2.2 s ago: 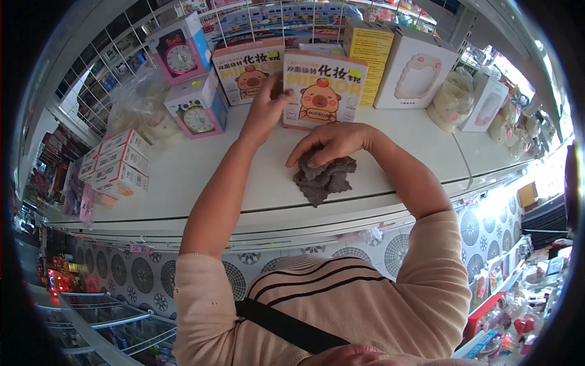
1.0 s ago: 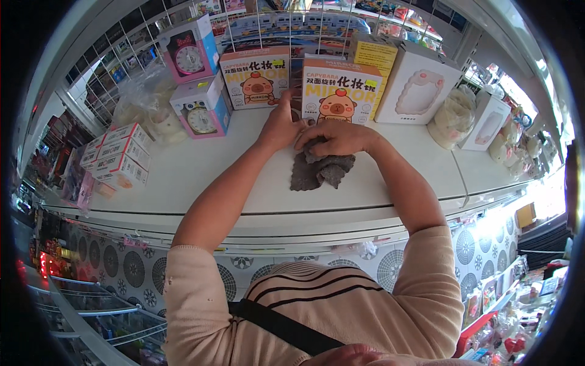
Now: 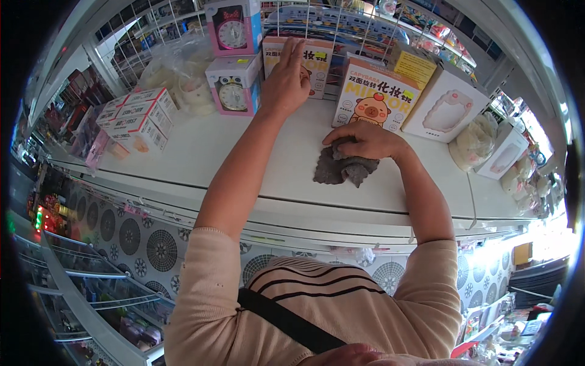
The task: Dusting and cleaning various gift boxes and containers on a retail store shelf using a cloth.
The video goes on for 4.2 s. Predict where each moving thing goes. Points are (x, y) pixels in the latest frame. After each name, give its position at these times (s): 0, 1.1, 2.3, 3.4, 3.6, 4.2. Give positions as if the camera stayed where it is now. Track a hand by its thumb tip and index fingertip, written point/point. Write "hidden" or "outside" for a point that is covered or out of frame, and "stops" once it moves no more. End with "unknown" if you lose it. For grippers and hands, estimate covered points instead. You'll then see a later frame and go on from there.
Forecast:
grey cleaning cloth: (344, 166) (340, 125) (373, 140) (314, 171) (347, 104) (342, 86)
capybara mirror box: (303, 69) (297, 78) (326, 88) (295, 68) (324, 85) (340, 115)
left hand: (302, 78)/(302, 42) (305, 88)/(308, 59) (292, 61)/(273, 32) (268, 50)/(266, 43) (307, 69)/(298, 55) (318, 70)/(325, 71)
right hand: (343, 151)/(329, 144) (349, 125)/(340, 109) (355, 110)/(360, 81) (327, 181)/(310, 164) (356, 135)/(353, 116) (354, 117)/(346, 96)

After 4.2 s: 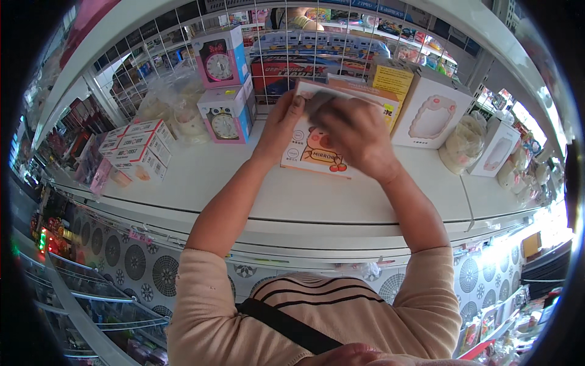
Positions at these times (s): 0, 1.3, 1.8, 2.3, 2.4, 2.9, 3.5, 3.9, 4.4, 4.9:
grey cleaning cloth: (322, 108) (357, 109) (353, 128) (310, 168) (311, 169) (304, 172) stops
capybara mirror box: (324, 135) (289, 95) (284, 92) (276, 86) (283, 88) (304, 90) (299, 100) (302, 96) (306, 95) (304, 89)
left hand: (299, 96)/(308, 95) (245, 78)/(274, 75) (236, 79)/(263, 72) (228, 82)/(234, 76) (237, 81)/(238, 75) (259, 74)/(257, 70) (275, 91)/(250, 69) (285, 97)/(258, 67) (286, 97)/(258, 66) (299, 120)/(297, 115)
right hand: (336, 137)/(325, 118) (349, 117)/(351, 96) (348, 115)/(342, 104) (317, 170)/(304, 163) (314, 176)/(303, 168) (309, 178)/(300, 171) (311, 183)/(301, 177) stops

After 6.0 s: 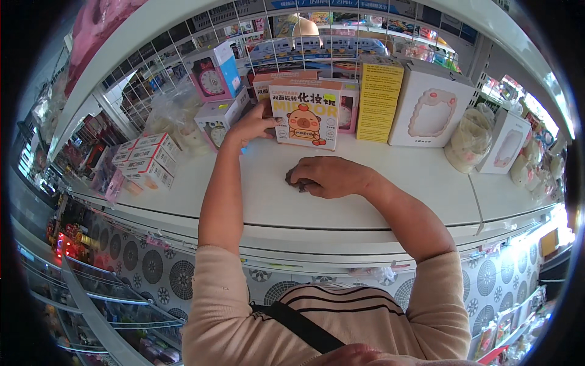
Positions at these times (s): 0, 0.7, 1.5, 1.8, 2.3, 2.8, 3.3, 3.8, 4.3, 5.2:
grey cleaning cloth: (299, 181) (299, 181) (299, 181) (300, 180) (299, 180) (302, 180) (301, 179) (299, 131) (291, 129) (305, 105)
capybara mirror box: (305, 114) (318, 112) (325, 113) stops
pink and blue alarm clock box: (219, 122) (219, 122) (219, 122) (219, 122) (219, 122) (219, 122) (223, 133) (263, 134) (258, 119) (294, 146)
left hand: (284, 120)/(278, 105) (303, 126)/(293, 105) (305, 122)/(295, 102) (286, 94)/(281, 94) (213, 86)/(204, 78) (247, 87)/(225, 66) (227, 106)/(203, 90) (258, 133)/(256, 82) (233, 106)/(240, 65) (276, 116)/(290, 75)
right hand: (310, 190)/(300, 183) (311, 190)/(300, 185) (312, 190)/(299, 183) (311, 191)/(299, 183) (312, 189)/(298, 182) (313, 190)/(298, 183) (313, 188)/(297, 181) (312, 150)/(300, 137) (298, 159)/(291, 129) (316, 137)/(307, 111)

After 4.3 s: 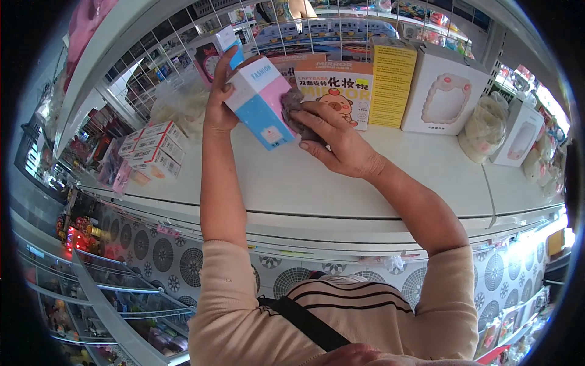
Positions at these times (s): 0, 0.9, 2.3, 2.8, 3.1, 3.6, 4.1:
grey cleaning cloth: (298, 113) (312, 88) (323, 126) (333, 106) (318, 125) (338, 108) (312, 112)
pink and blue alarm clock box: (262, 103) (300, 130) (270, 118) (283, 125) (265, 105) (302, 134) (295, 129)
left hand: (237, 91)/(243, 49) (281, 99)/(296, 57) (217, 78)/(268, 51) (244, 80)/(286, 58) (223, 76)/(257, 52) (282, 90)/(311, 70) (273, 78)/(303, 68)
right hand: (306, 145)/(298, 113) (324, 121)/(314, 94) (318, 135)/(310, 115) (331, 108)/(329, 90) (318, 129)/(311, 112) (328, 114)/(325, 94) (313, 147)/(304, 130)

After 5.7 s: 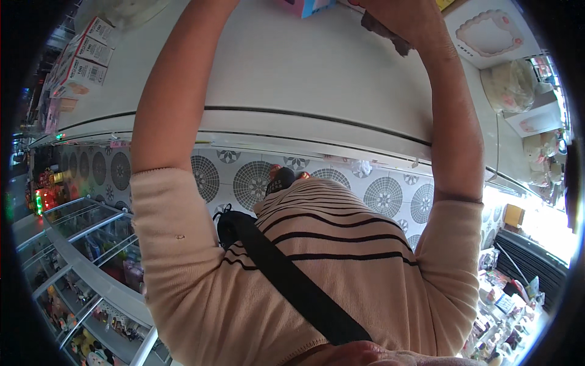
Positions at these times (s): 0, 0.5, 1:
grey cleaning cloth: (384, 32) (360, 54) (365, 62)
pink and blue alarm clock box: (306, 5) outside outside
right hand: outside (324, 27)/(320, 8) (323, 61)/(321, 51)

